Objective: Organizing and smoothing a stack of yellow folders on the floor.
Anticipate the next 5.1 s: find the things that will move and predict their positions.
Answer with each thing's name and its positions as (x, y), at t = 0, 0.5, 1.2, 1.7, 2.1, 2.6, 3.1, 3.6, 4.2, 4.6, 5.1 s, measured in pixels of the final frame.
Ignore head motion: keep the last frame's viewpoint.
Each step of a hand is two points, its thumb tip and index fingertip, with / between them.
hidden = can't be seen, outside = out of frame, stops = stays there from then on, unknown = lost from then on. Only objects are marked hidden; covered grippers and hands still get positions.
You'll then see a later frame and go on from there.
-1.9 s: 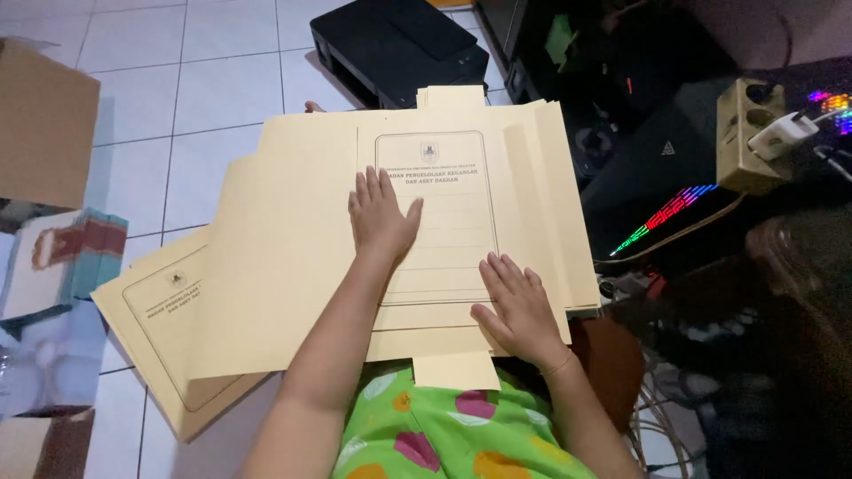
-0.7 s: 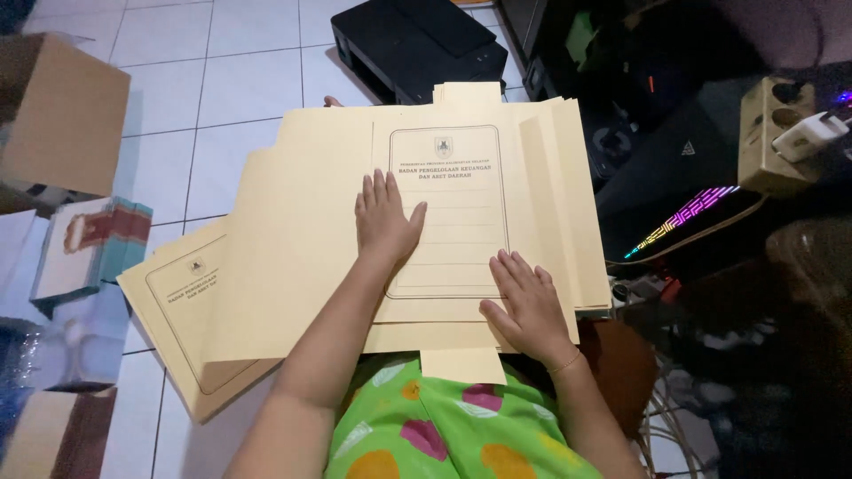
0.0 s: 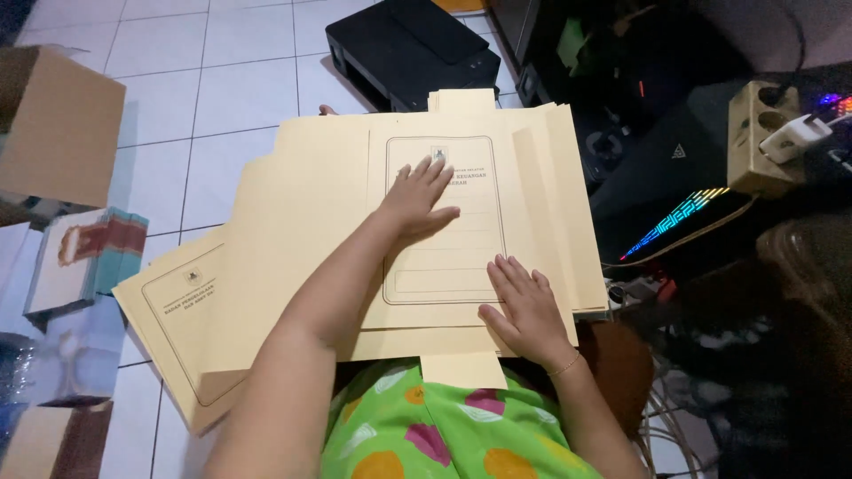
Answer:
yellow printed folder: (443, 220) (442, 220) (443, 224) (447, 219) (438, 216) (344, 226) (120, 335) (188, 326) (178, 325) stops
yellow printed folder: (319, 233) (319, 233) (319, 233) (319, 233) (319, 233) (319, 233) (319, 233) (319, 233) (319, 233) (386, 241) (378, 243)
left hand: (460, 214)/(450, 172) (413, 212)/(379, 190) (459, 189)/(443, 155) (432, 281)/(400, 249) (382, 299)/(360, 291) (285, 325)/(276, 307) (88, 463)/(71, 454) (180, 414)/(163, 417) (300, 274)/(259, 246) (428, 273)/(398, 239) (423, 268)/(393, 237)
right hand: (480, 307)/(489, 266) (478, 306)/(487, 265) (478, 311)/(487, 270) (482, 306)/(491, 266) (510, 288)/(534, 270) (426, 297)/(440, 258) (199, 358)/(199, 347) (255, 374)/(256, 347) (433, 302)/(436, 268) (486, 295)/(520, 266) (467, 159)/(496, 138)

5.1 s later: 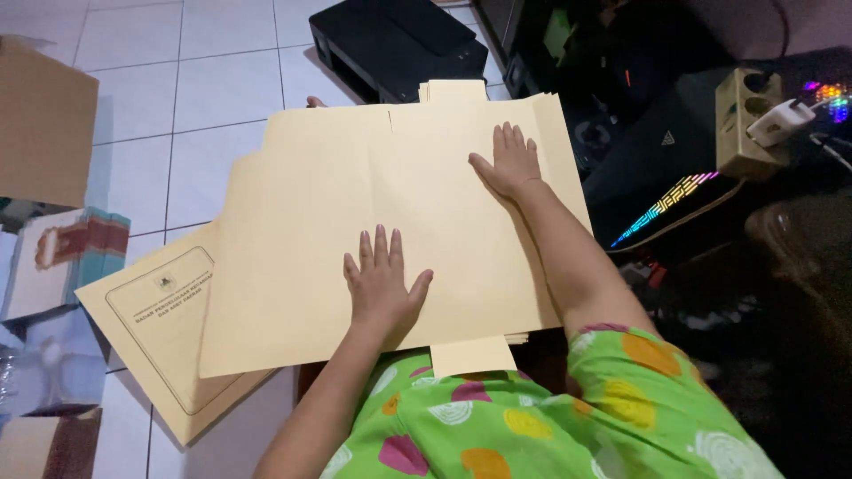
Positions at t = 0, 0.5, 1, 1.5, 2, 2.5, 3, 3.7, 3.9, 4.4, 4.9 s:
left hand: (428, 268)/(395, 237) (433, 270)/(399, 234) (430, 263)/(397, 220) (430, 264)/(395, 223) (428, 261)/(395, 221) (425, 258)/(386, 219) (427, 196)/(383, 165) (429, 315)/(396, 270) (422, 230)/(385, 200) (414, 227)/(377, 202) (410, 234)/(375, 207)
right hand: (469, 153)/(498, 131) (516, 278)/(541, 244) (492, 206)/(524, 180) (508, 165)/(543, 130) (466, 174)/(492, 152) (481, 222)/(510, 192) (507, 297)/(531, 259) (509, 294)/(529, 255) (517, 339)/(522, 288) (491, 313)/(523, 264) (400, 320)/(407, 271)

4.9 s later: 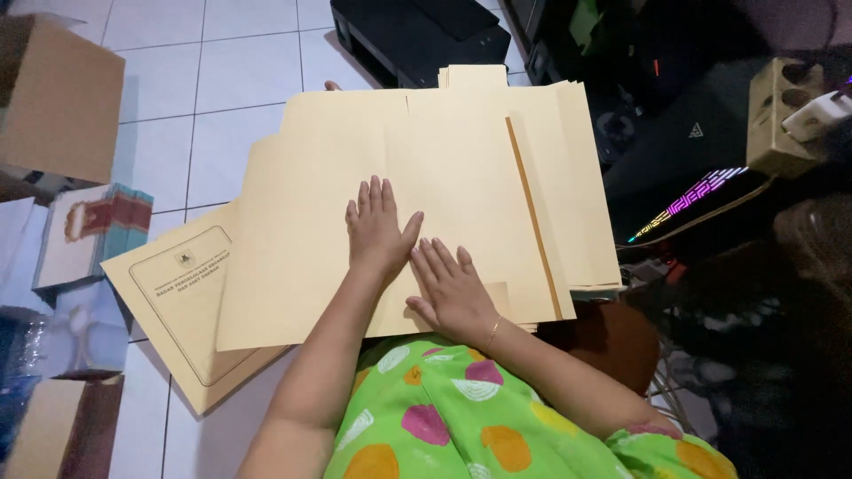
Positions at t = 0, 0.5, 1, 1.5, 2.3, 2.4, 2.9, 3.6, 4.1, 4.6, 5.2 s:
yellow printed folder: (389, 229) (391, 231) (394, 229) (393, 224) (390, 217) (391, 222) (350, 227) (419, 218) (435, 215) stops
left hand: (420, 213)/(385, 187) (428, 160)/(398, 124) (436, 123)/(416, 117) (493, 146)/(478, 123) (342, 280)/(290, 255) (266, 301)/(202, 296) (184, 297)/(170, 267) (435, 254)/(407, 208) (450, 263)/(425, 214) (441, 248)/(412, 208) (414, 229)/(413, 209)
right hand: (406, 299)/(415, 251) (479, 279)/(495, 243) (476, 279)/(494, 243) (476, 279)/(495, 243) (475, 274)/(499, 236) (474, 279)/(507, 236) (453, 271)/(484, 231) (541, 224)/(529, 212) (399, 178)/(412, 148) (465, 193)/(483, 167) (420, 280)/(417, 239)

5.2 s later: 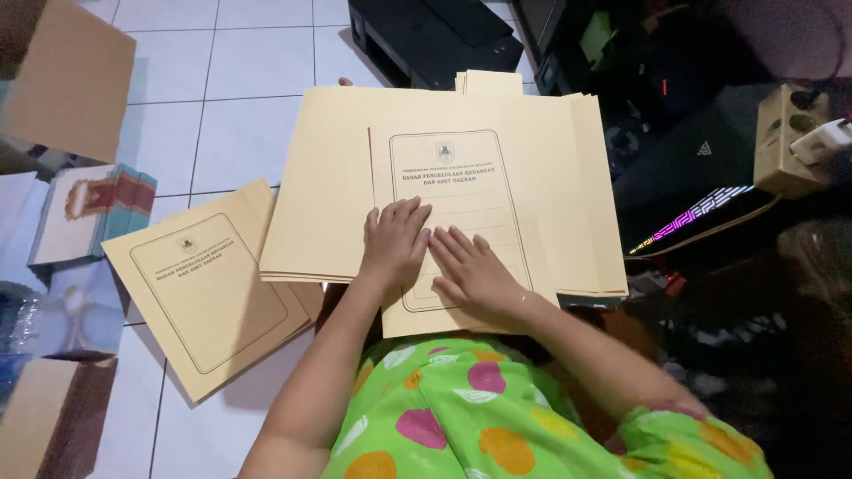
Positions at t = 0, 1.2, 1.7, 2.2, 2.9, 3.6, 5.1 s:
left hand: (428, 230)/(428, 209) (430, 234)/(420, 210) (433, 230)/(417, 208) (430, 225)/(409, 199) (430, 224)/(404, 193) (415, 160)/(380, 142) (439, 264)/(408, 223)
right hand: (432, 280)/(430, 239) (450, 290)/(454, 250) (459, 151)/(474, 128) (489, 286)/(501, 250) (476, 156)/(495, 135) (484, 186)/(491, 161) (486, 188)/(494, 165)

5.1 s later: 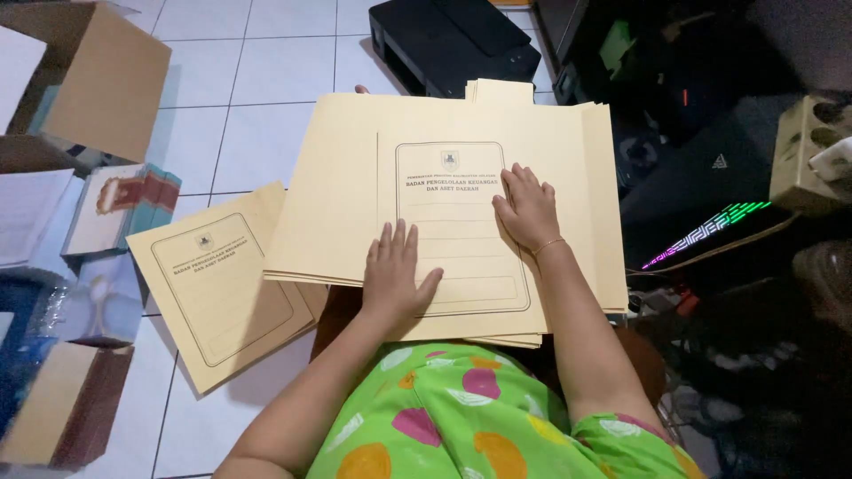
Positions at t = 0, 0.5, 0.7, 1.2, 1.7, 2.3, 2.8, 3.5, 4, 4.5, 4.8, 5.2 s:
yellow printed folder: (457, 226) (459, 229) (457, 229) (458, 228) (462, 227) (452, 229) (198, 264) (236, 289) stops
yellow printed folder: (566, 180) (566, 180) (566, 180) (566, 180) (566, 180) (566, 180) (566, 180) (566, 180) (443, 203) (440, 204) stops
left hand: (441, 270)/(413, 229) (474, 252)/(486, 203) (457, 174)/(433, 138) (447, 263)/(409, 232) (456, 294)/(445, 256) (384, 323)/(375, 301) (184, 383)/(160, 370) (227, 351)/(190, 351) (459, 220)/(435, 177) (454, 238)/(423, 201) stops
right hand: (493, 196)/(502, 174) (496, 198)/(505, 175) (495, 199)/(504, 175) (495, 198)/(504, 175) (516, 206)/(518, 192) (535, 305)/(547, 274) (281, 322)/(284, 290) (300, 353)/(296, 330) (546, 238)/(584, 220) (534, 247)/(567, 229) (525, 202)/(564, 185) (522, 143)/(552, 129)

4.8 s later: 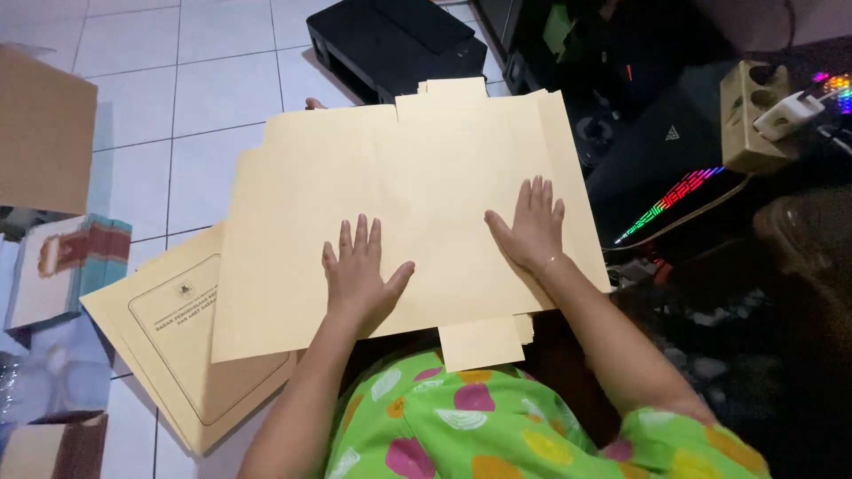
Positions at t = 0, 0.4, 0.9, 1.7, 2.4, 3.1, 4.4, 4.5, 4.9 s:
yellow printed folder: (394, 229) (396, 230) (402, 231) (391, 230) (382, 242) stops
left hand: (414, 263)/(376, 227) (415, 260)/(376, 226) (414, 263)/(377, 226) (409, 263)/(373, 230) (424, 244)/(387, 214) (424, 267)/(386, 234) (419, 283)/(384, 249) (416, 282)/(385, 249) (409, 280)/(386, 249)
right hand: (488, 209)/(525, 185) (477, 148)/(506, 129) (525, 255)/(566, 222) (468, 148)/(495, 127) (504, 294)/(521, 258) (511, 373)/(506, 273) (479, 296)/(501, 244) (479, 285)/(513, 233) (411, 310)/(413, 269)

